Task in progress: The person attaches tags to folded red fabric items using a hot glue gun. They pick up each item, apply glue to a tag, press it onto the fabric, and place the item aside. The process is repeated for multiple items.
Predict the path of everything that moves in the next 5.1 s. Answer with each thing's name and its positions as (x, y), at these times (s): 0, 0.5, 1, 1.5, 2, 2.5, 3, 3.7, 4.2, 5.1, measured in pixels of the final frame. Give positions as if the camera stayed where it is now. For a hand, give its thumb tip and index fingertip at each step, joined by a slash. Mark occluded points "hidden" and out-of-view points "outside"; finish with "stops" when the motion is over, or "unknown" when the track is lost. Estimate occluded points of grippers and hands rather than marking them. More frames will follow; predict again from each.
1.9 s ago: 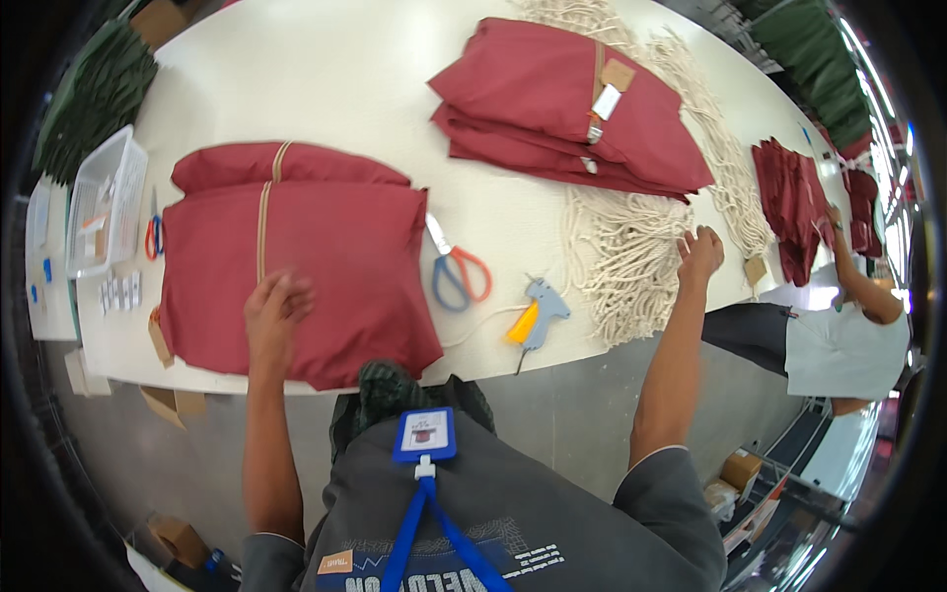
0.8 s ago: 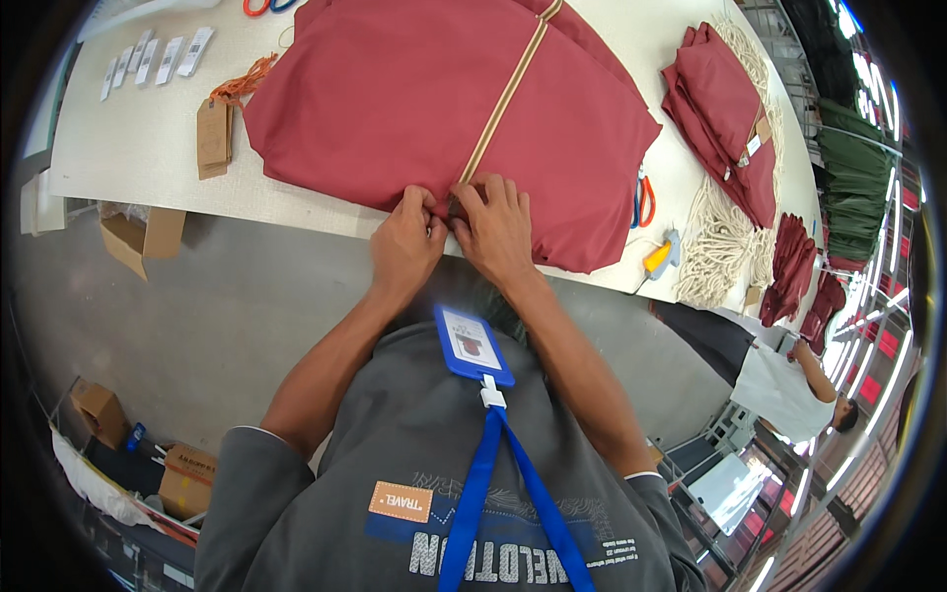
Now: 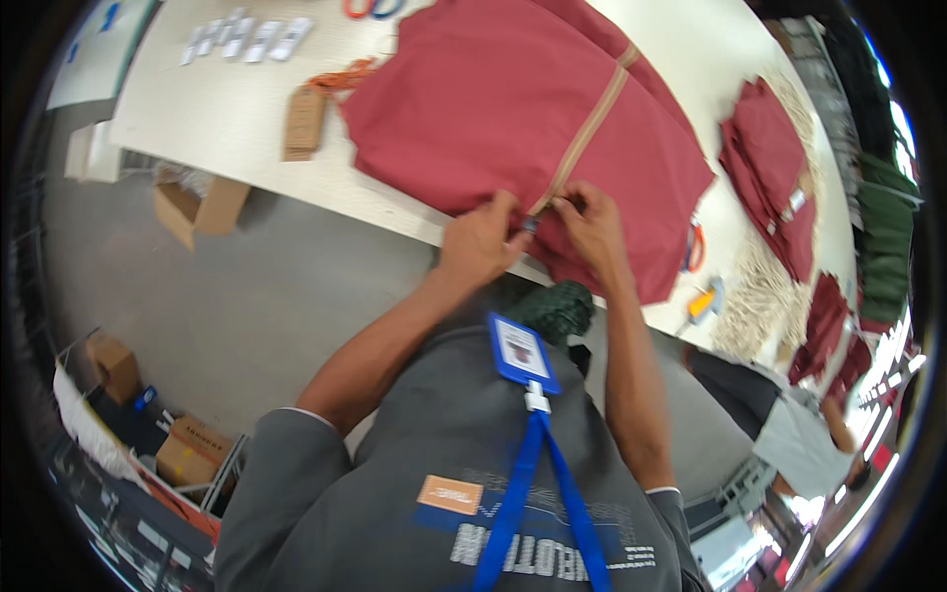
left hand: (524, 231)/(510, 205) (489, 199)/(478, 186) (323, 122)/(292, 117) (302, 130)/(282, 117) (327, 142)/(300, 117) (314, 130)/(284, 120) (296, 125)/(285, 116) (301, 129)/(278, 105) (292, 127)/(286, 123) (315, 147)/(301, 121)
right hand: (559, 197)/(558, 197) (545, 212)/(545, 213) (553, 211)/(555, 207) (549, 214)/(550, 212) stops

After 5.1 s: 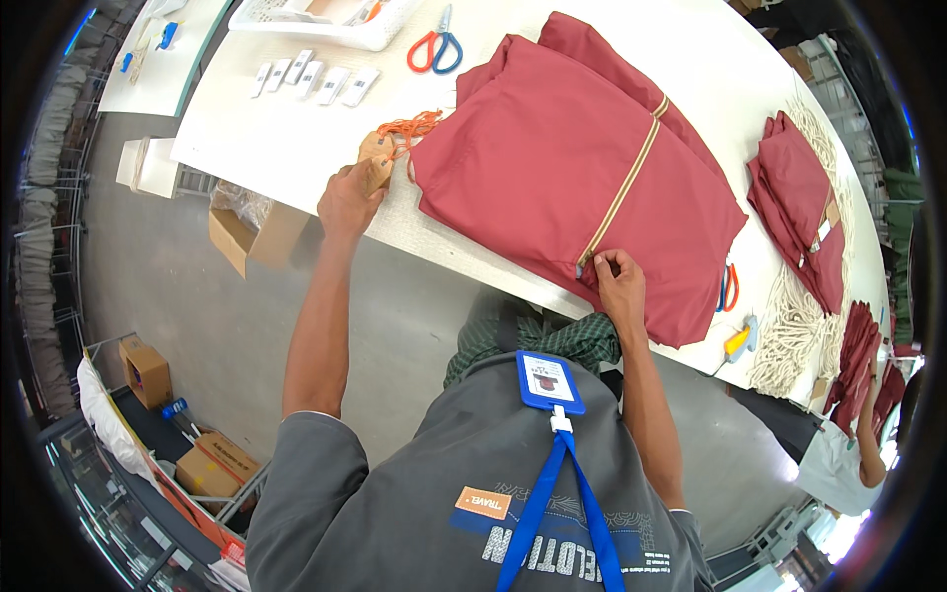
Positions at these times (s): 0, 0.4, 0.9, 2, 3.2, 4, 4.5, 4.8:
brown cardboard hang tag with orange string: (376, 154) (372, 150) (500, 227) (576, 270) (637, 163) (640, 192) stops
brown cardboard hang tag with orange string: hidden hidden (495, 234) (374, 157) stops
left hand: (381, 189)/(368, 164) (363, 171)/(362, 154) (491, 244)/(497, 207) (392, 151)/(364, 140) (574, 266)/(575, 260) (564, 269)/(566, 262) (569, 269)/(567, 257) (569, 270)/(565, 251)
right hand: (598, 257)/(599, 262) (597, 244)/(598, 242) (523, 230)/(528, 210) (607, 266)/(605, 272) (641, 257)/(628, 245) (593, 268)/(592, 264) (587, 265)/(584, 263) (586, 268)/(582, 264)

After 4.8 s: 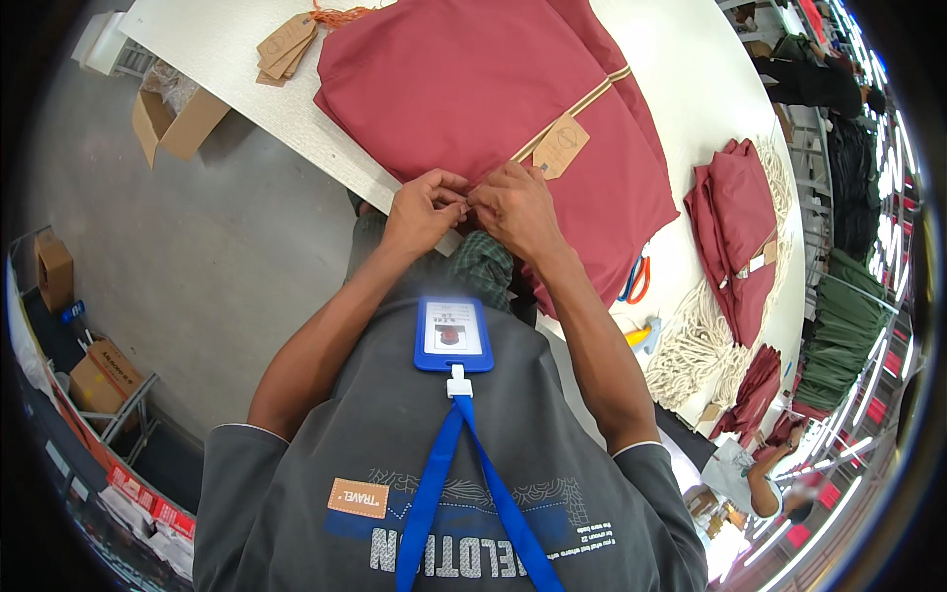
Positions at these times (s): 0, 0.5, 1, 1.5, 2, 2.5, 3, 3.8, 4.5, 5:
brown cardboard hang tag with orange string: (559, 147) (557, 150) (553, 173) (515, 202) (513, 205) (504, 228) (487, 242) (472, 247) (462, 233) (453, 223)
left hand: (461, 206)/(464, 185) (460, 206)/(463, 181) (439, 217)/(449, 195) (449, 217)/(430, 202) (448, 212)/(435, 204) (419, 233)/(420, 233) (405, 226)/(407, 245) (425, 249)/(422, 244) (439, 274)/(435, 270) (460, 269)/(449, 268)
right hand: (481, 207)/(477, 202) (477, 208)/(468, 197) (484, 197)/(480, 189) (520, 207)/(526, 174) (519, 207)/(527, 185) (512, 207)/(515, 198) (499, 223)/(487, 221) (484, 227)/(474, 226) (479, 210)/(469, 211) (474, 204)/(460, 205)

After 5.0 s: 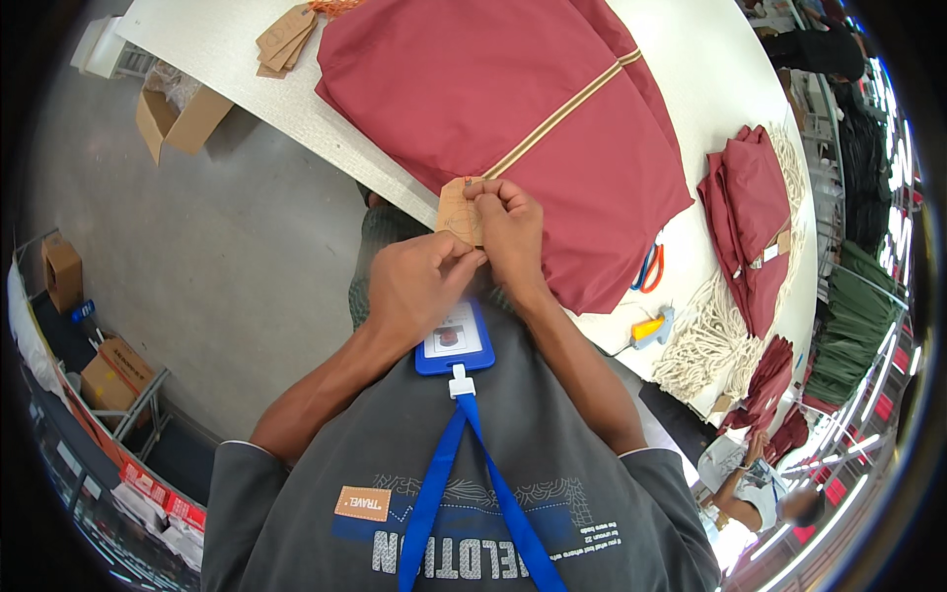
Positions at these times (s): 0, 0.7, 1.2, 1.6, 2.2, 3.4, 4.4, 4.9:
brown cardboard hang tag with orange string: (462, 212) (473, 204) (454, 199) (576, 104) (584, 126) stops
left hand: (470, 259)/(458, 258) (456, 232)/(459, 218) (411, 200)/(408, 192) (537, 112)/(525, 80) (464, 192)/(454, 163) (466, 164)/(471, 147) (472, 173)/(475, 167) (481, 168)/(485, 161)
right hand: (483, 192)/(470, 192) (481, 240)/(480, 217) (523, 236)/(526, 215) (547, 158)/(541, 152) (480, 197)/(502, 180) (490, 184)/(490, 176) (489, 197)/(499, 186) (507, 193)/(509, 190)

